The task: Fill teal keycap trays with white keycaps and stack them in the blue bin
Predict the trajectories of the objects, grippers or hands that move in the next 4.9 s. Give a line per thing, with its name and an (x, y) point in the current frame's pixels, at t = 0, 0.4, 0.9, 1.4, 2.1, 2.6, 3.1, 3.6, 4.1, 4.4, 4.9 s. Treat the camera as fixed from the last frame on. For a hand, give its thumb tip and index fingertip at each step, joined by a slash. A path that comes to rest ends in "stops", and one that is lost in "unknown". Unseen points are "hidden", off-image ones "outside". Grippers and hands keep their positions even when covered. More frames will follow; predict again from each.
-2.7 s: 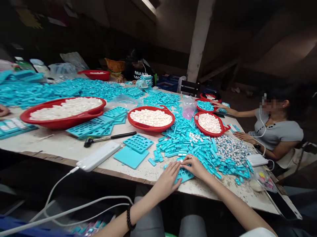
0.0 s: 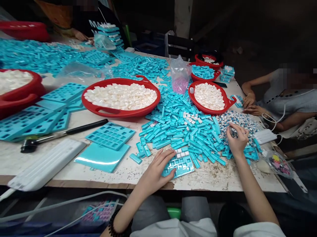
small blue-white switch: (230, 125) (195, 143) (172, 158) hidden hidden hidden hidden hidden hidden hidden hidden
white keycap: hidden hidden hidden hidden hidden hidden hidden (187, 124) (187, 125) (175, 154) (173, 157)
left hand: (173, 167)/(178, 153) (163, 160)/(161, 164) (169, 163)/(170, 153) (170, 161)/(172, 158) (173, 160)/(178, 158) (173, 160)/(176, 159) (173, 160)/(176, 160) (173, 160)/(175, 161) (172, 160)/(173, 159) (168, 158)/(171, 157) (168, 158)/(170, 153)
right hand: (228, 127)/(228, 124) (198, 145)/(193, 143) (175, 161)/(171, 161) (177, 155)/(173, 158) (180, 153)/(175, 155) (179, 152)/(176, 155) (179, 152)/(175, 155) (188, 129)/(184, 127) (188, 131)/(184, 125) (178, 153)/(175, 151) (175, 159)/(171, 157)

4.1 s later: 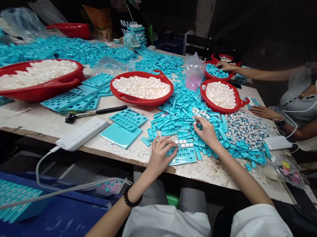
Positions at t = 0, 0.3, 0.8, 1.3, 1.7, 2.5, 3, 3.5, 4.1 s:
white keycap: (195, 119) (180, 142) (177, 145) (179, 145) (178, 146) hidden hidden hidden hidden
left hand: (176, 147)/(178, 148) (173, 145)/(176, 145) (173, 145)/(175, 142) (180, 145)/(179, 141) (181, 146)/(179, 140) (180, 147)/(183, 140) (182, 147)/(182, 141) (181, 141)/(179, 140) (183, 140)/(180, 140)
right hand: (195, 124)/(192, 118) (183, 142)/(180, 140) (179, 147)/(176, 145) (179, 147)/(176, 145) (179, 147)/(177, 147) (181, 147)/(179, 145) (184, 147)/(179, 142) (191, 138)/(184, 136) (244, 119)/(245, 116)

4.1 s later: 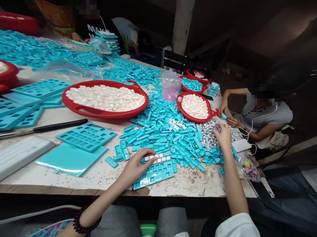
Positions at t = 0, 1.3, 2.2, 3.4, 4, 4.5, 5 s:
teal keycap tray: (154, 171) (150, 170) (146, 173) stops
left hand: (158, 156)/(156, 156) (139, 160)/(144, 157) (133, 159)/(139, 159) stops
right hand: (215, 128)/(217, 125) (152, 164)/(145, 164) (148, 166)/(143, 166) (149, 165)/(139, 160) (150, 164)/(148, 163) stops

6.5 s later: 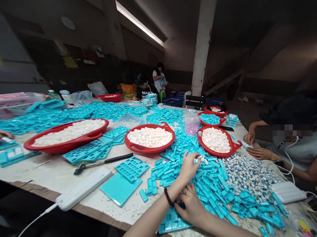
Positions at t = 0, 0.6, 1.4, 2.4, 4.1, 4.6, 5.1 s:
white keycap: (200, 159) (171, 192) (176, 194) (175, 198) (174, 202) (176, 205) (176, 206)
left hand: (200, 159)/(202, 159) (169, 193)/(171, 188) (168, 213)/(166, 207) (172, 192)/(170, 189) (172, 193)/(172, 191) (175, 200)/(171, 199) (174, 200)/(170, 202)
right hand: (174, 204)/(174, 203) (178, 201)/(174, 193) (178, 197)/(176, 193) (177, 201)/(175, 197) (176, 203)/(174, 203) stops

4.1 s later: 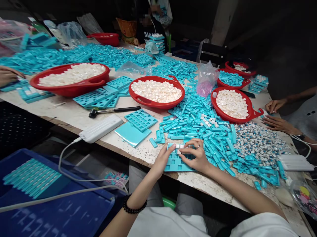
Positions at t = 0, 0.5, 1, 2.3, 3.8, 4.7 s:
left hand: (177, 145)/(177, 143) (180, 150)/(176, 148) (179, 151)/(175, 151) (176, 147)/(175, 149) (181, 150)/(175, 146) (178, 147)/(173, 143)
right hand: (180, 153)/(179, 152) (180, 154)/(179, 151) (181, 154)/(179, 151) (179, 154)/(178, 152) (190, 143)/(186, 140) (239, 127)/(240, 127)

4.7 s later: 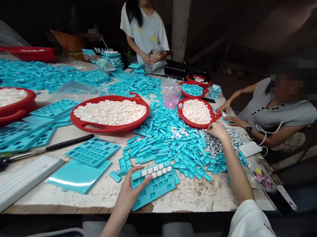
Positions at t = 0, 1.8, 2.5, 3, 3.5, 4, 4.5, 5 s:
teal keycap tray: (154, 184) (156, 188) (148, 186) (149, 185) (147, 185) (147, 186) (151, 183) (152, 186)
left hand: (149, 173)/(144, 169) (144, 183)/(144, 172) (140, 177)/(148, 168) (140, 177)/(148, 166) (144, 179)/(148, 168) (144, 178)/(147, 168) (142, 178)/(142, 163) (142, 179)/(143, 165)
right hand: (208, 132)/(208, 132) (177, 154)/(175, 148) (146, 181)/(141, 181) (148, 180)/(144, 178) (150, 180)/(142, 180) (156, 168)/(147, 164) (172, 156)/(169, 156) (176, 140)/(173, 138)

